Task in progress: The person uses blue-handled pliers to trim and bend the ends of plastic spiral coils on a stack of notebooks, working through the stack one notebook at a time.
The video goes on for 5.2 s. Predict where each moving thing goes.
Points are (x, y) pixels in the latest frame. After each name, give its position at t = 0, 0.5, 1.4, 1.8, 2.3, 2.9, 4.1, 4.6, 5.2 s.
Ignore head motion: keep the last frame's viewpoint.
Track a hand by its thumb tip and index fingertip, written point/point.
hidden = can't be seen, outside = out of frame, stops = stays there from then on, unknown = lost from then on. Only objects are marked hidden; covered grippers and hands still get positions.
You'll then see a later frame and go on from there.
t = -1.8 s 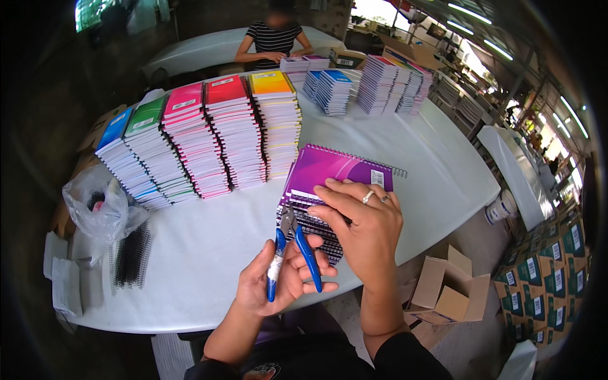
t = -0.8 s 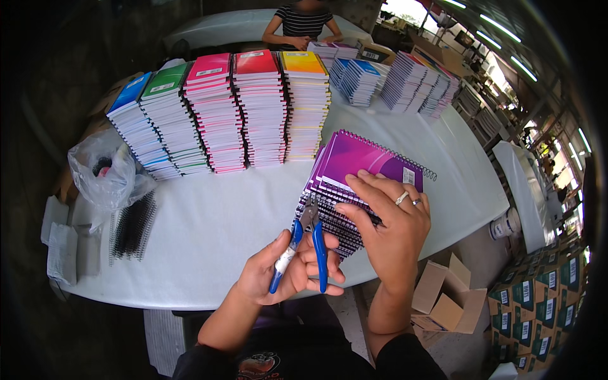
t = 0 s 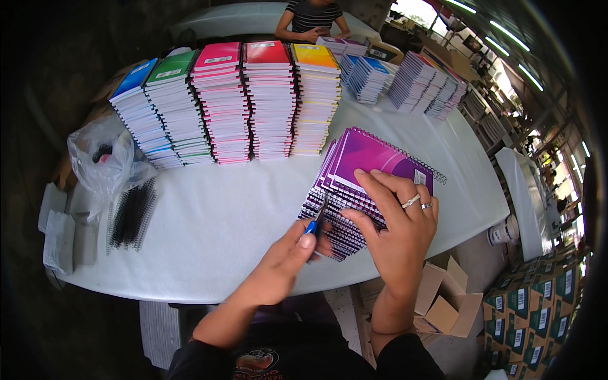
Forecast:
blue-handled pliers: (313, 226) (308, 221) (303, 226) (304, 228) (302, 230) (302, 233) (298, 236) (299, 242) (295, 243)
left hand: (309, 232)/(324, 228) (313, 232)/(305, 219) (296, 227)/(315, 238) (292, 226)/(312, 232) (296, 234)/(306, 233) (298, 234)/(310, 231) (296, 239)/(302, 232) (294, 243)/(308, 238) (282, 236)/(312, 244)
right hand: (352, 209)/(364, 175) (353, 209)/(364, 172) (354, 214)/(363, 170) (354, 220)/(362, 168) (356, 225)/(359, 167) (357, 226)/(360, 169) unknown

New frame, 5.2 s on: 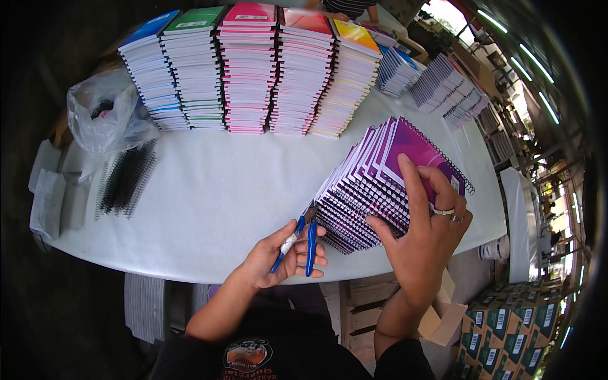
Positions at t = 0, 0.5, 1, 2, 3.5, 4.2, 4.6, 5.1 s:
blue-handled pliers: (304, 230) (304, 234) (300, 240) (301, 248) (293, 241) (292, 239) stops
stack of purple spiral notebooks: (388, 182) (385, 183) (380, 184) (375, 189) stops
left hand: (291, 220)/(322, 233) (298, 228)/(316, 236) (296, 233)/(309, 238) (291, 233)/(317, 247) (286, 228)/(309, 242) (285, 228)/(304, 244) stops

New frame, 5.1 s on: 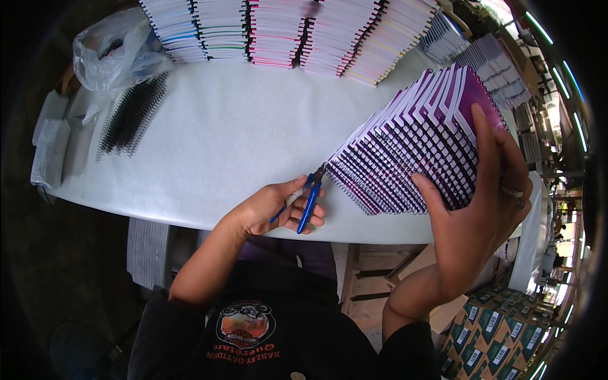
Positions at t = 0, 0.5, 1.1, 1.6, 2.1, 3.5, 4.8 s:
blue-handled pliers: (308, 190) (309, 193) (314, 186) (307, 183) (303, 190) (247, 127) (247, 127)
stack of purple spiral notebooks: (423, 142) (421, 144) (418, 143) (420, 144) (423, 143) (364, 103) (376, 106)
left hand: (303, 175)/(321, 196) (311, 180)/(314, 196) (319, 192)/(301, 196) (308, 178)/(303, 194) (305, 174)/(313, 197) (321, 121)/(335, 116) (312, 81)/(336, 85)
right hand: (428, 181)/(471, 114) (428, 180)/(470, 112) (425, 179)/(466, 110) (425, 178)/(466, 112) (423, 180)/(465, 114) (395, 152)/(385, 132) (424, 163)/(418, 142)

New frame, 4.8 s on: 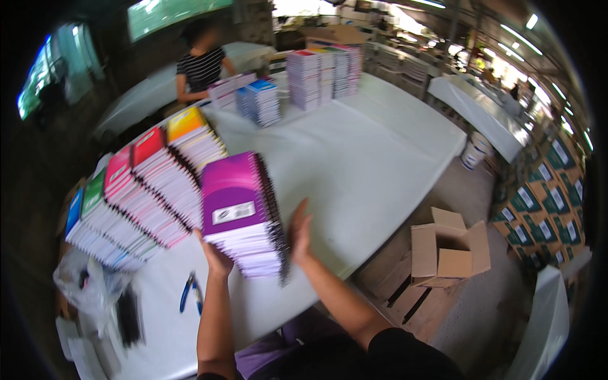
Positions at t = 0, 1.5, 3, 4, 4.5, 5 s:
stack of purple spiral notebooks: (243, 214) (246, 214) (228, 215) (267, 210) (278, 210) (281, 208)
left hand: (199, 235)/(217, 221) (177, 230)/(197, 197) (203, 287)/(201, 273) (219, 240)/(247, 237) (218, 252)/(244, 242) (229, 258)/(246, 259)
right hand: (298, 217)/(293, 201) (299, 223)/(292, 172) (252, 182)/(239, 202) (320, 225)/(297, 229) (304, 268)/(299, 229) (299, 274)/(297, 230)

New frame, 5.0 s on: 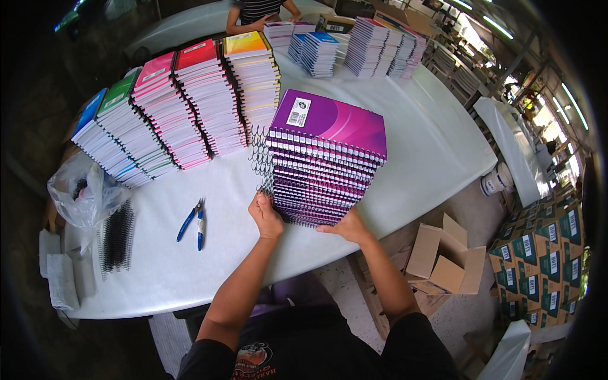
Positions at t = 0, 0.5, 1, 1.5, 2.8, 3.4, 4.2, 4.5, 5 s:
blue-handled pliers: (196, 219) (196, 219) (196, 219) (196, 219) (196, 219) (196, 219) (213, 238) (207, 237) (286, 240)
left hand: (258, 193)/(271, 200) (260, 192)/(269, 204) (258, 195)/(272, 199) (259, 193)/(270, 204) (249, 121)/(265, 144) (213, 182)/(197, 172) (226, 245)/(213, 227) (211, 240)/(228, 235) (285, 231)/(304, 233)
right hand: (318, 232)/(329, 188) (319, 236)/(325, 192) (321, 236)/(325, 192) (321, 243)/(325, 192) (377, 169)/(392, 129) (404, 205)/(422, 166) (250, 207)/(247, 200) (279, 211)/(277, 206) (280, 214)/(276, 203)

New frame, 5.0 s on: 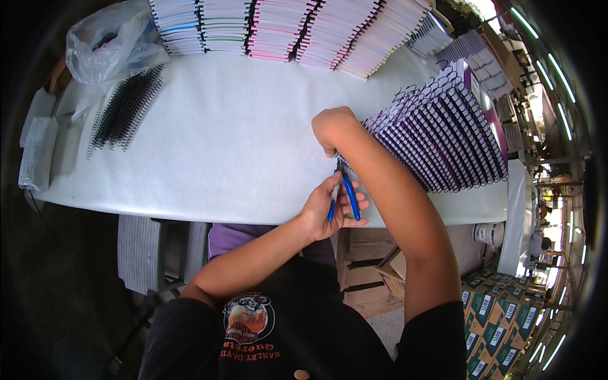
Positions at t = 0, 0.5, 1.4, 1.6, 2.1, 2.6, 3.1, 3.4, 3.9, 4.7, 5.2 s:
blue-handled pliers: (342, 185) (339, 185) (336, 181) (339, 181) (341, 184) (340, 181) (346, 187) (351, 178) (351, 178) (360, 178) (358, 172)
left hand: (337, 174)/(357, 186) (336, 168)/(352, 187) (334, 168)/(346, 190) (336, 163)/(350, 187) (338, 165)/(353, 191) (335, 167)/(351, 192) (343, 171)/(360, 195) (343, 161)/(366, 184) (343, 158)/(369, 184) (351, 158)/(373, 184) (346, 155)/(369, 184)
right hand: (334, 153)/(332, 140) (337, 145)/(336, 139) (338, 145)/(332, 142) (346, 144)/(340, 142) (343, 143)/(338, 140) (343, 144)/(337, 141) (345, 141)/(341, 137) (356, 143)/(352, 135) (354, 141)/(348, 137) (357, 136)/(352, 126) (365, 135)/(354, 132)

